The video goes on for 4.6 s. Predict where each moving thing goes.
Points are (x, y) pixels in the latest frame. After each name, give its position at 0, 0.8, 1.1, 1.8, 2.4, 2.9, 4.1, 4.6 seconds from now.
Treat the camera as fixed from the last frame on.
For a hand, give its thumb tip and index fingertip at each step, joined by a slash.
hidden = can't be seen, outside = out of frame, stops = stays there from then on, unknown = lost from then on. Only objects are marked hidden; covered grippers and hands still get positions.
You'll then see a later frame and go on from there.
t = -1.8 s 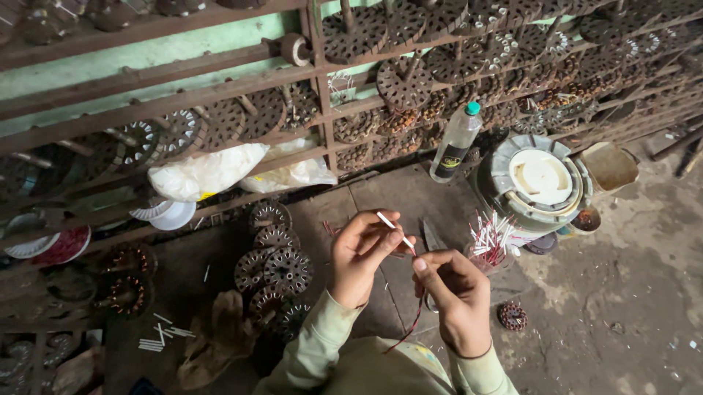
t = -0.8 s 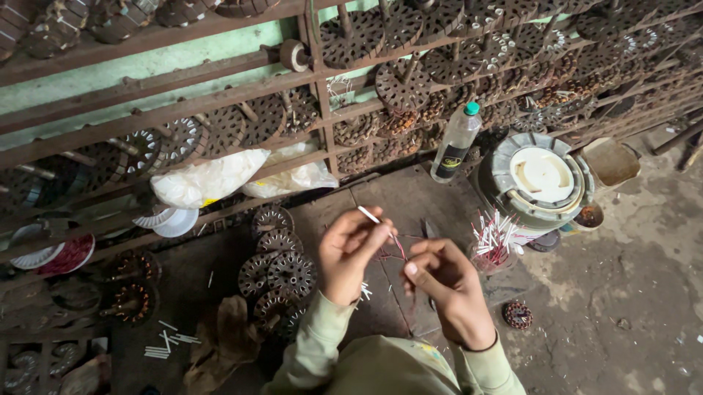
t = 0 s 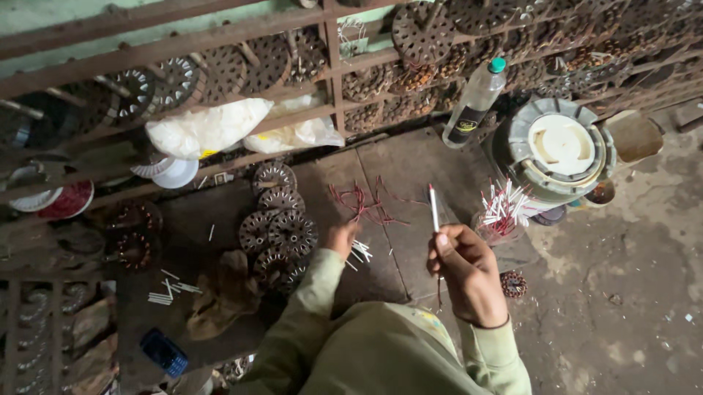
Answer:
red wire: (439, 285) (458, 286) (456, 281) (454, 283) (441, 231) (443, 233) (499, 261) hidden
white insulating sleeve: (434, 210) (438, 216) (436, 213) (437, 215) (428, 209) (428, 211) (494, 234) hidden
white insulating sleeve: hidden hidden hidden hidden (390, 180) (392, 182) (485, 226) hidden
left hand: (361, 222)/(365, 211) (360, 233)/(360, 231) (375, 249)/(378, 246) (375, 240)/(379, 233) (395, 189)/(395, 175) (397, 194)/(398, 179) (491, 239)/(494, 234) (469, 242)/(464, 212)
right hand: (443, 239)/(437, 239) (453, 243)/(447, 241) (450, 239)/(446, 238) (450, 241)/(444, 241) (442, 235)/(443, 234) (443, 236)/(444, 236) (495, 268)/(494, 259) (557, 215)/(563, 209)

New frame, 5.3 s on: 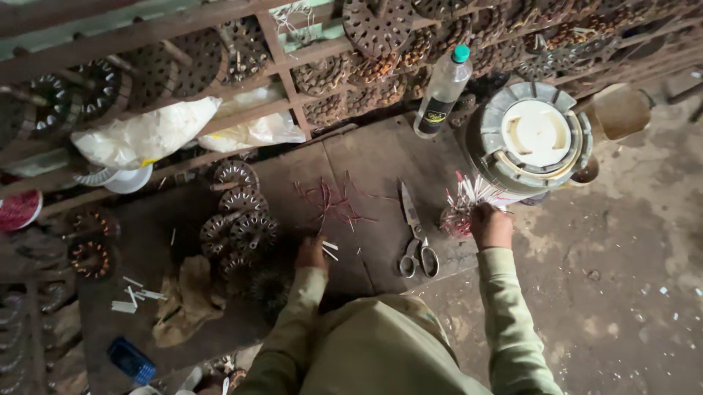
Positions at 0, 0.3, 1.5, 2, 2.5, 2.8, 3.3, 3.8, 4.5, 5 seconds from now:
red wire: hidden hidden (403, 204) (398, 228) (406, 249) (425, 256) (438, 265) (447, 263) (443, 262) (439, 269)
pair of white insulating sleeves: hidden hidden hidden (335, 230) (369, 210) (394, 219) (406, 228) (409, 228) (405, 228) (410, 232)
left hand: (329, 248)/(328, 226) (321, 242)/(306, 226) (323, 249)/(300, 242) (338, 221)/(324, 205) (367, 212)/(359, 188) (391, 220)/(383, 192) (406, 230)/(394, 198) (409, 232)/(394, 201) (405, 232)/(389, 201) (411, 235)/(397, 202)
right hand: (468, 201)/(472, 202) (462, 209)/(471, 200) (401, 215)/(401, 210) (409, 225)/(401, 229) (415, 256)/(410, 254) (434, 270)/(432, 270) (450, 282)/(444, 279) (461, 279)/(452, 279) (456, 278)/(450, 279) (453, 277)/(444, 288)

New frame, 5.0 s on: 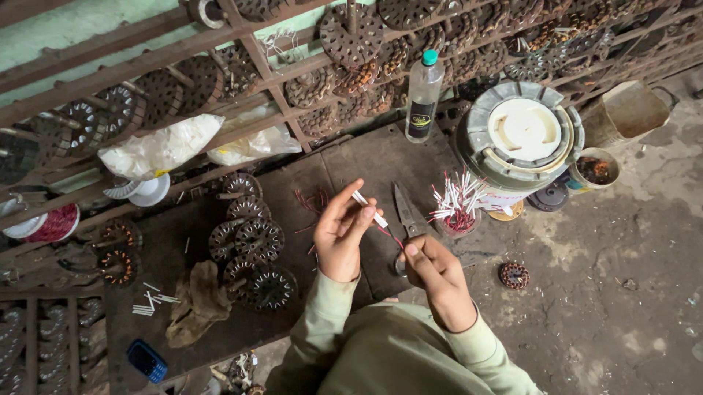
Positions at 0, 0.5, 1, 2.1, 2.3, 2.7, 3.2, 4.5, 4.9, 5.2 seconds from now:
red wire: (400, 244) (404, 242) (398, 247) (420, 267) (428, 299) (427, 279) hidden hidden hidden hidden
pair of white insulating sleeves: (370, 210) (373, 214) (374, 215) (399, 235) (396, 237) (404, 237) (459, 223) hidden hidden hidden
left hand: (369, 211)/(358, 184) (372, 215)/(363, 185) (375, 217)/(360, 186) (400, 240)/(388, 201) (398, 244)/(391, 209) (406, 245)/(402, 213) (417, 254)/(411, 214) (329, 243)/(309, 243) (320, 242)/(313, 245) (325, 248)/(315, 243)
right hand: (413, 250)/(406, 261) (421, 255)/(418, 260) (409, 259)/(405, 263) (416, 261)/(412, 263) (418, 270)/(414, 269) (415, 267)/(414, 263) (459, 233)/(467, 228) (327, 210)/(328, 199) (332, 212)/(332, 196) (338, 223)/(345, 210)

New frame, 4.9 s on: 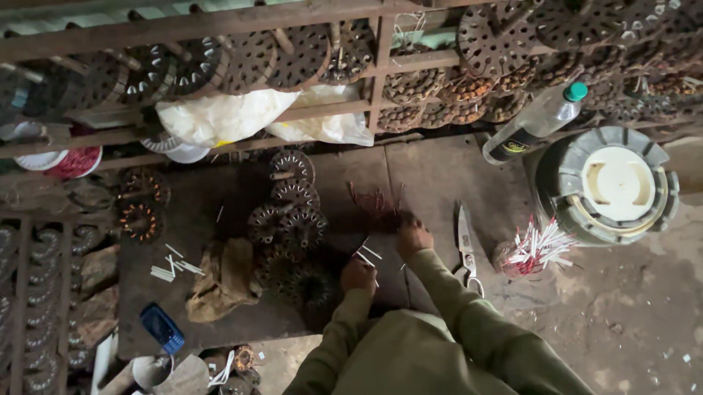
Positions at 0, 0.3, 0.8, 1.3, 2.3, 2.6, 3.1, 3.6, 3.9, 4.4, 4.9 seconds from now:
red wire: hidden hidden hidden hidden (500, 323) (508, 329) (516, 316) stops
pair of white insulating sleeves: hidden hidden (383, 275) (396, 279) (468, 260) (475, 265) (492, 277) (488, 273) (481, 267) stops
left hand: (375, 256)/(366, 256) (380, 265)/(369, 256) (380, 272)/(377, 268) (393, 274)/(393, 273) (469, 264)/(463, 231) (475, 266)/(474, 240) (492, 276)/(489, 251) (484, 271)/(483, 253) stops
right hand: (398, 231)/(400, 211) (403, 244)/(411, 230) (424, 260)/(429, 238) (456, 277)/(463, 269) (496, 299)/(494, 294) (507, 307)/(510, 302) (518, 324)/(523, 321) (521, 322)/(526, 320) (522, 318)/(528, 318) stops

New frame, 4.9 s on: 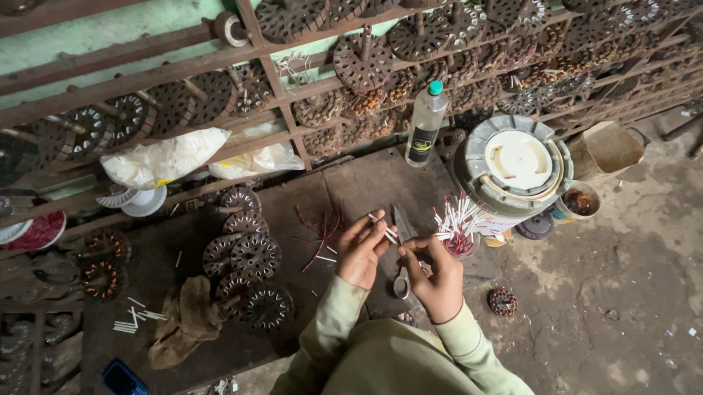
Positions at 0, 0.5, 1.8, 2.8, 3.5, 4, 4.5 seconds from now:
red wire: (400, 248) (400, 249) (397, 249) (409, 270) (410, 277) (418, 275) (436, 253)
pair of white insulating sleeves: (383, 229) (384, 228) (381, 227) (384, 223) (384, 222) (379, 224) (417, 245)
left hand: (380, 227)/(380, 215) (381, 227)/(381, 208) (378, 226)/(380, 208) (384, 223)/(371, 200) (383, 224)/(386, 203) (381, 229)/(383, 218) (422, 260)/(421, 238)
right hand: (404, 250)/(409, 248) (400, 255)/(406, 247) (396, 253)/(404, 247) (405, 242)/(418, 223) (400, 247)/(390, 228) (401, 245)/(398, 227) (426, 264)/(429, 254)

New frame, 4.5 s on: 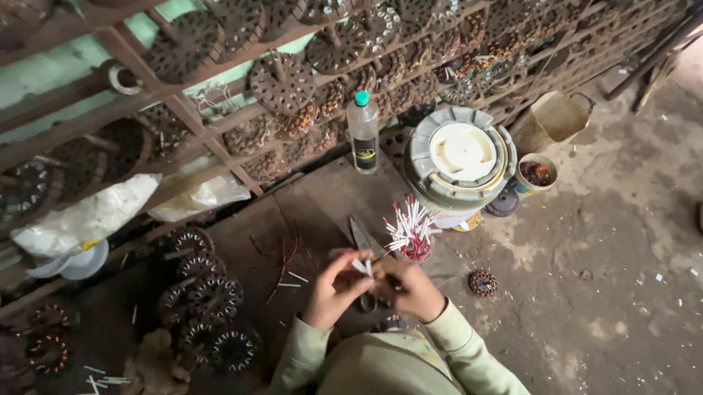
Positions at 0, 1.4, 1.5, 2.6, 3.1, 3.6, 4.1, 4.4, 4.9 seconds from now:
red wire: hidden hidden hidden (324, 276) (314, 262) (292, 260) (276, 262) stops
pair of white insulating sleeves: hidden hidden hidden (294, 292) (295, 278) (279, 242) (269, 241) stops
left hand: (368, 283)/(365, 259) (275, 286)/(271, 286) (276, 284)/(272, 283) (294, 281)/(298, 280) (301, 272)/(302, 269) (274, 244)/(277, 232) (264, 245)/(260, 227) stops
right hand: (375, 284)/(376, 274) (359, 272)/(353, 261) (334, 293)/(333, 286) (326, 282)/(325, 281) (320, 271)/(320, 272) (293, 268)/(296, 267) (279, 276)/(279, 266) stops

